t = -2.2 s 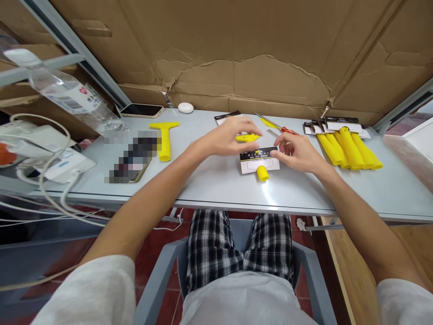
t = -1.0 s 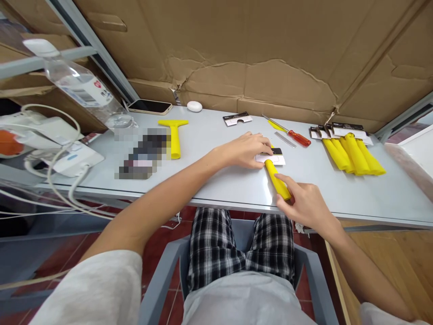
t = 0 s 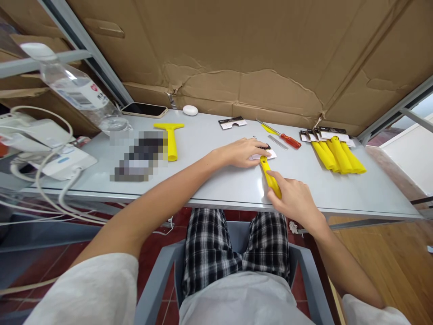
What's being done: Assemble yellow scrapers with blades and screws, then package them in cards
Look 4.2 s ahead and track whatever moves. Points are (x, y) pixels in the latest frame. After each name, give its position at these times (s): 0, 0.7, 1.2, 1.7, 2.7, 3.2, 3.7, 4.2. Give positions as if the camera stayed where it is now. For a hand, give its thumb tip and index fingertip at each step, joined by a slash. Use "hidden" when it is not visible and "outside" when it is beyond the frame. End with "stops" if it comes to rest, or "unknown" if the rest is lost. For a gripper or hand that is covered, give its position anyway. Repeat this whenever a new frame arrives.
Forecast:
yellow scraper: (269, 175) (271, 171) (267, 174) (267, 174) (267, 174) (269, 175) (286, 179) (322, 162)
black and white packaging card: (266, 153) (267, 152) (266, 152) (261, 152) (261, 152) (260, 152) (274, 155) (314, 138)
left hand: (260, 161)/(271, 157) (260, 156)/(267, 153) (260, 156)/(265, 147) (238, 175)/(235, 162) stops
right hand: (273, 188)/(269, 176) (276, 183)/(271, 172) (274, 186)/(270, 173) (280, 180)/(283, 164) (278, 179)/(283, 162) (262, 165)/(266, 160) (281, 171)/(278, 161) (316, 154)/(318, 144)

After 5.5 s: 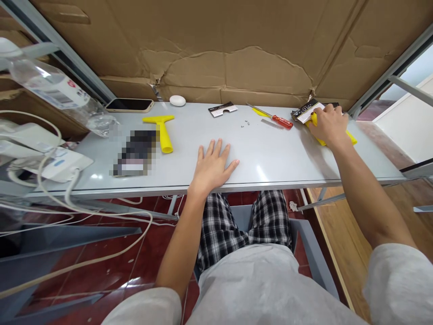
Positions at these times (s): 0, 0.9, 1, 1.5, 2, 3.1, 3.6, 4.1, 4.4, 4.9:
yellow T-shaped scraper handle: (163, 132) (163, 132) (163, 132) (163, 132) (163, 132) (163, 132) (163, 132) (174, 131) (206, 137) (243, 139)
right hand: (311, 117)/(317, 114) (316, 120)/(322, 114) (314, 122)/(318, 115) (309, 116)/(311, 106) (304, 118)/(317, 113) (259, 153)/(263, 141) stops

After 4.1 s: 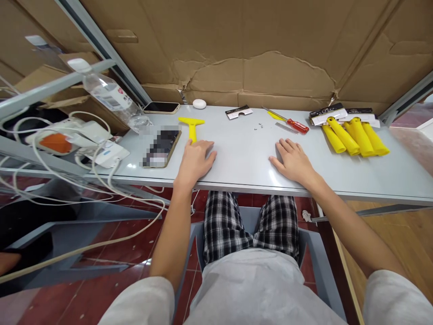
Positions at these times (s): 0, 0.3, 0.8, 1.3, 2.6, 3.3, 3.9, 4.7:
yellow T-shaped scraper handle: (192, 132) (219, 138) (255, 142) (259, 147) (262, 154) stops
thin metal scraper blade: (286, 128) (286, 128) (286, 128) (286, 128) (280, 128) (277, 129) (273, 127) (261, 127)
left hand: (214, 151)/(215, 144) (222, 163)/(234, 157) (255, 169)/(273, 162) (239, 122)/(249, 115) (251, 140)/(255, 132) (249, 137)/(254, 132) (250, 129)/(255, 126) (250, 128)/(253, 123)
right hand: (271, 157)/(275, 146) (271, 157)/(274, 145) (271, 157)/(276, 144) (279, 138)/(278, 143) (283, 131)/(283, 124) (286, 132)/(280, 127) (277, 130)/(274, 123) (270, 135)/(274, 127)

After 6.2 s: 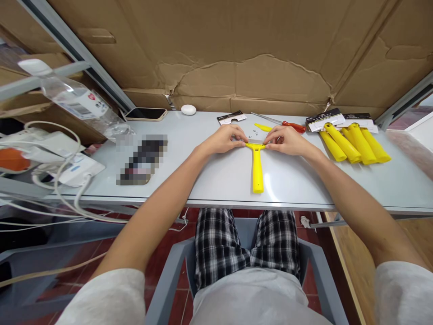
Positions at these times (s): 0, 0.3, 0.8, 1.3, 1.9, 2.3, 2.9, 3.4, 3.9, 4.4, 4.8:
yellow T-shaped scraper handle: (257, 165) (256, 165) (257, 165) (258, 165) (259, 165) (258, 165) (258, 165) (260, 165) (265, 162) stops

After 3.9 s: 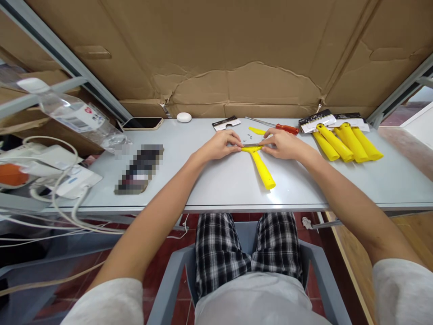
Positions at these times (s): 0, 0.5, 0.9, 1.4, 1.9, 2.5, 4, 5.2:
yellow T-shaped scraper handle: (260, 165) (259, 165) (261, 163) (258, 164) (258, 166) (258, 168) (250, 171) (258, 168)

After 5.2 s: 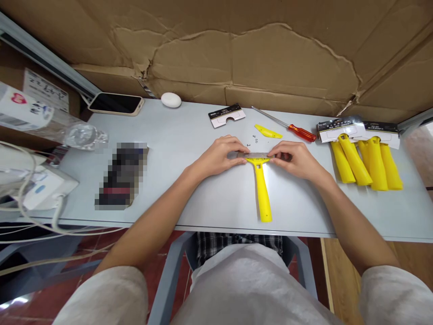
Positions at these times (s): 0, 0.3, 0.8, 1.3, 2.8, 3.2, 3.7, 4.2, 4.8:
left hand: (251, 162)/(250, 154) (247, 158)/(248, 155) (247, 158)/(250, 156) (246, 157)/(250, 157) (245, 157)/(249, 156) (245, 157)/(250, 154) (239, 159)/(240, 137) (235, 178)/(234, 159) (234, 177)/(231, 158)
right hand: (269, 159)/(268, 159) (269, 158)/(267, 153) (269, 159)/(267, 157) (271, 159)/(266, 157) (271, 161)/(266, 159) (271, 161)/(267, 159) (275, 159)/(271, 143) (276, 181)/(280, 159) (288, 150)/(283, 152)

